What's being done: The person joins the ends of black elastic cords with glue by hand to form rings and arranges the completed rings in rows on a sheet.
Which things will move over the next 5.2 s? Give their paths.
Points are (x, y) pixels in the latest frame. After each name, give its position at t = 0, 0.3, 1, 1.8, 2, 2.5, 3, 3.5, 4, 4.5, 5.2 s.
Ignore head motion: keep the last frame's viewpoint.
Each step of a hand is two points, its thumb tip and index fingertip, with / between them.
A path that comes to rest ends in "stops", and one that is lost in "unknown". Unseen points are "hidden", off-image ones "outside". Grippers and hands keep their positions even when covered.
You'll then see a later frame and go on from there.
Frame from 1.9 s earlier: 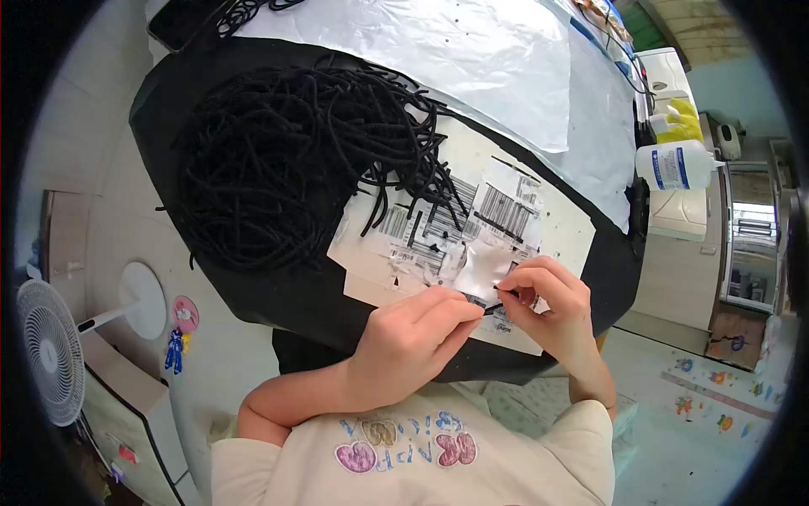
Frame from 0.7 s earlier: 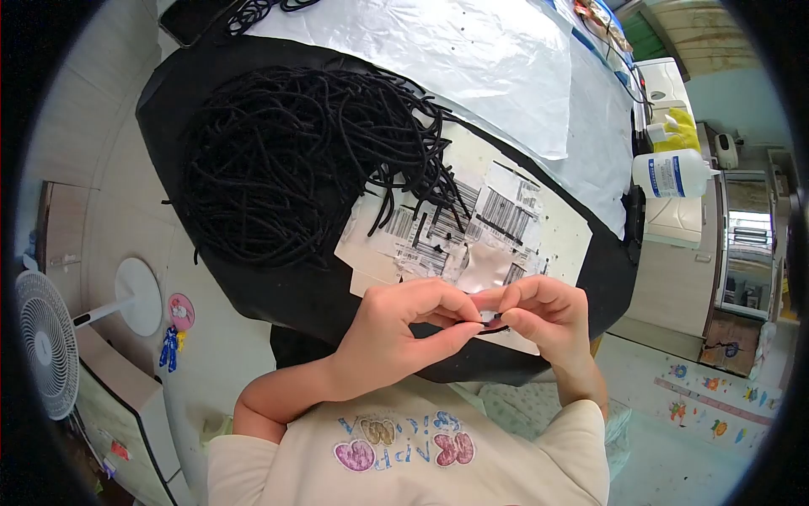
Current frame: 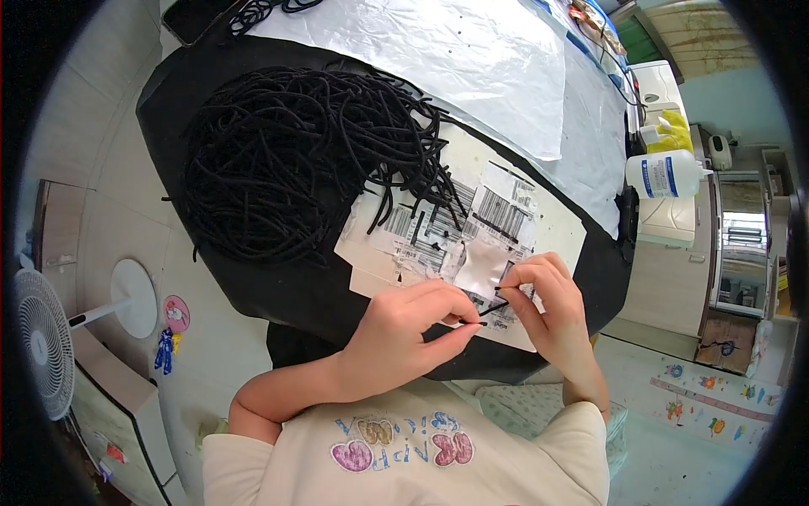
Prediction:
black elastic cord: (492, 309) (487, 306) (491, 321) (488, 334) (488, 334) (487, 335) (483, 331) (484, 335) (480, 332) (440, 305) (315, 2)
left hand: (467, 328)/(469, 318) (465, 327)/(467, 317) (461, 328)/(466, 315) (461, 331)/(464, 316) (461, 332)/(464, 316) (461, 328)/(463, 319) (458, 324)/(462, 315) (461, 322)/(466, 312) (459, 316)/(461, 309) (415, 284)/(417, 279) (171, 203)/(160, 188)
right hand: (505, 296)/(510, 284) (500, 289)/(505, 280) (497, 307)/(502, 293) (495, 317)/(488, 310) (496, 319)/(487, 311) (493, 318)/(484, 310) (492, 315)/(480, 303) (491, 319)/(480, 304) (504, 311)/(493, 298) (470, 283)/(478, 278) outside

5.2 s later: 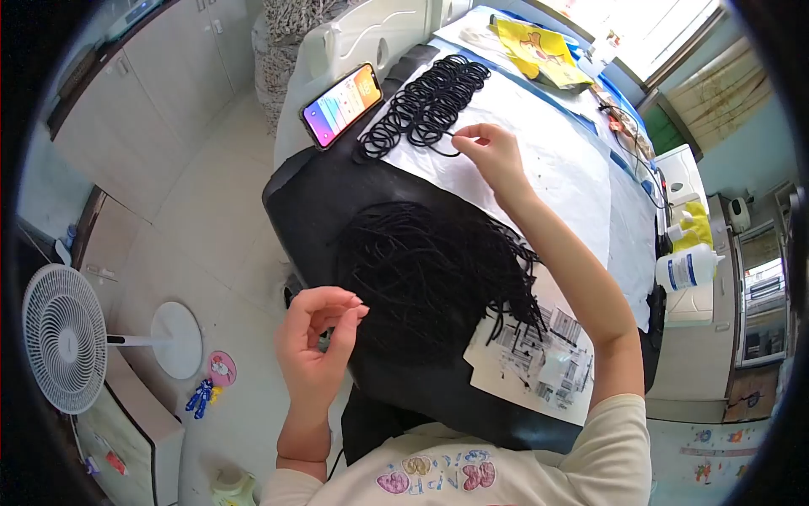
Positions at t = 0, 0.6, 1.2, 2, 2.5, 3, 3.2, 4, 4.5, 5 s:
black elastic cord: (442, 144) (424, 138) stops
black elastic cord: hidden hidden hidden (583, 394) (564, 391) (559, 387) (564, 395) (557, 389) (555, 390) (556, 402)
left hand: (352, 313)/(346, 300) (370, 351)/(371, 338) (448, 313)/(443, 309) (564, 410)/(577, 394) (541, 400)/(548, 389) stops
right hand: (456, 144)/(457, 141) (455, 134)/(458, 130) (541, 278)/(538, 272) (596, 405)/(597, 395) (579, 382)/(577, 373) (574, 380)/(571, 370) (580, 387)/(578, 375) (565, 380)/(569, 374) (562, 382)/(567, 374) (564, 393)/(564, 385)

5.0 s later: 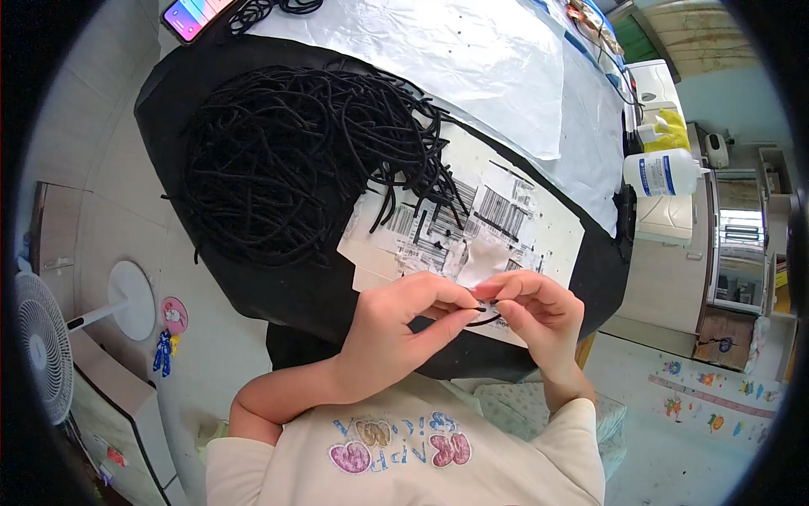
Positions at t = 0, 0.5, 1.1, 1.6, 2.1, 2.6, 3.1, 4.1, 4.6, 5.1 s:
black elastic cord: (484, 320) (480, 324) (481, 320) (476, 320) (481, 329) (418, 347) (267, 56) (298, 13) (311, 21) (302, 27)
left hand: (461, 317)/(466, 302) (457, 316)/(459, 303) (456, 315)/(458, 302) (457, 312)/(460, 302) (462, 323)/(465, 309) (392, 339)/(397, 331) (167, 135)/(185, 86) (244, 269)/(238, 241) (252, 262)/(242, 236) (248, 261)/(238, 236)
right hand: (497, 308)/(497, 296) (493, 311)/(485, 300) (490, 309)/(483, 295) (488, 312)/(481, 296) (491, 321)/(488, 307) (406, 320)/(398, 300) (258, 43)/(267, 55) outside/(318, 7) outside/(320, 9) (317, 27)/(316, 24)

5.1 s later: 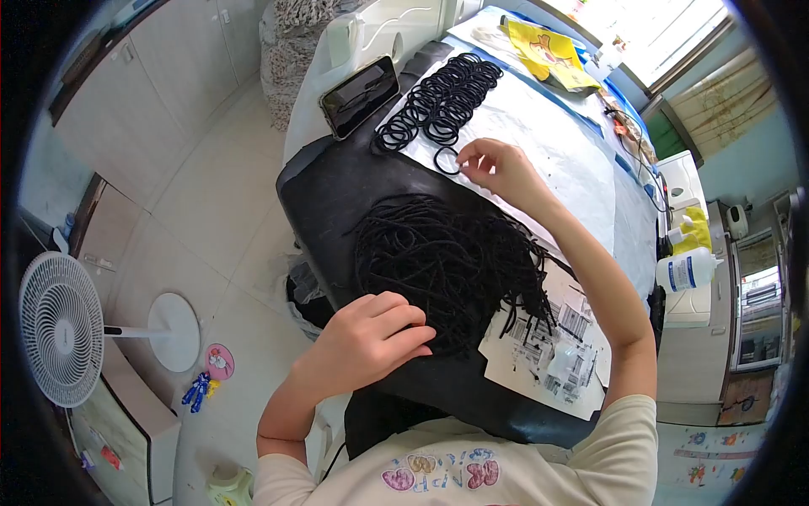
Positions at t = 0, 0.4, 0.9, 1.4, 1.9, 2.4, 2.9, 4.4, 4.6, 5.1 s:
black elastic cord: (447, 161) (454, 167) (436, 143) stops
black elastic cord: hidden hidden hidden hidden hidden hidden (560, 322) (565, 383) stops
left hand: (425, 352)/(426, 335) (427, 350)/(428, 332) (423, 350)/(424, 332) (419, 351)/(421, 332) (439, 337)/(441, 332) (490, 293)/(491, 291) (532, 365)/(533, 354) (549, 388)/(563, 374) (542, 384)/(558, 373) (546, 389)/(556, 378)
right hand: (465, 168)/(463, 164) (470, 183)/(467, 177) (446, 157)/(446, 151) (462, 137)/(464, 129) (556, 233)/(556, 227) (555, 330)/(565, 318) (574, 335)/(578, 327) (576, 379)/(576, 371) (575, 376)/(578, 368) (571, 374)/(576, 367)

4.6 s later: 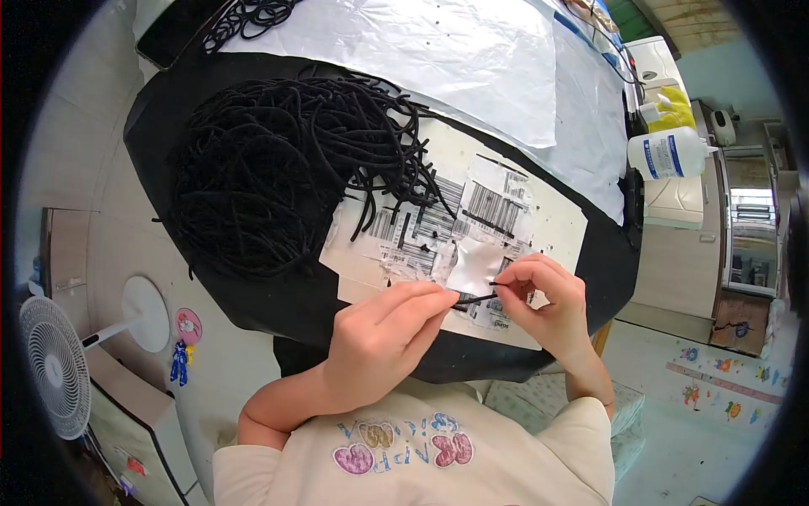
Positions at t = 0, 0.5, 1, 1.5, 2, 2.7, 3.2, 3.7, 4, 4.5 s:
black elastic cord: (475, 300) (474, 300) (473, 302) (477, 330) (472, 331) (471, 333) (464, 333) (462, 332) (444, 368) (264, 283)
left hand: (434, 308)/(451, 293) (442, 316)/(451, 301) (449, 312)/(451, 302) (450, 323)/(455, 311) (449, 321)/(452, 309) (447, 322)/(453, 312) (444, 317)/(449, 307) (444, 322)/(448, 310) (424, 350)/(427, 345) (246, 266)/(257, 219)
right hand: (503, 291)/(504, 280) (496, 289)/(500, 279) (494, 291)/(497, 280) (489, 312)/(488, 300) (484, 316)/(476, 303) (482, 318)/(475, 308) (478, 315)/(470, 304) (476, 324)/(470, 309) (476, 320)/(471, 313) (291, 273)/(287, 259)

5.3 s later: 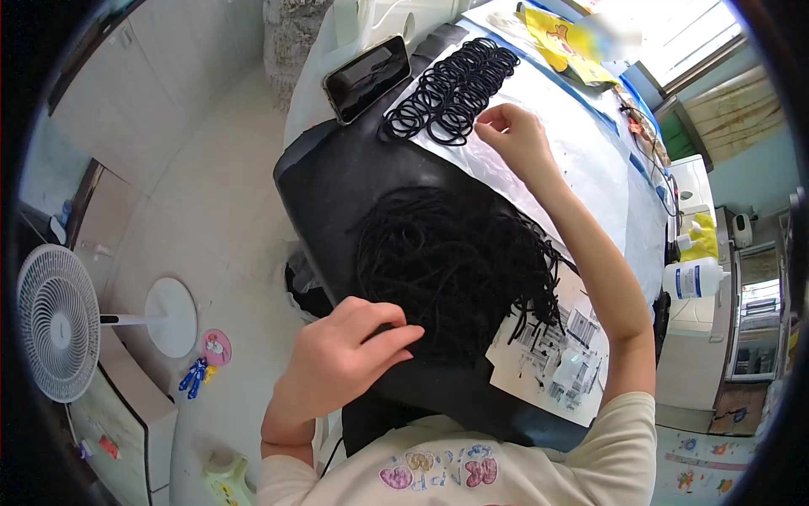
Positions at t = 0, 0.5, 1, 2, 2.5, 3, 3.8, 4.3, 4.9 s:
black elastic cord: hidden hidden (608, 380) (583, 405) (576, 396) (571, 393) (573, 408) stops
left hand: (403, 351)/(413, 332) (431, 346)/(432, 344) (578, 425)/(591, 421) (562, 413)/(576, 408) (560, 406)/(566, 397) stops
right hand: (479, 128)/(482, 124) (552, 263)/(550, 259) (584, 433)/(597, 380) (590, 391)/(594, 379) (583, 388)/(585, 377) (574, 382)/(580, 377) (581, 399)/(577, 391) (579, 402)/(573, 396) (578, 403)/(573, 397)

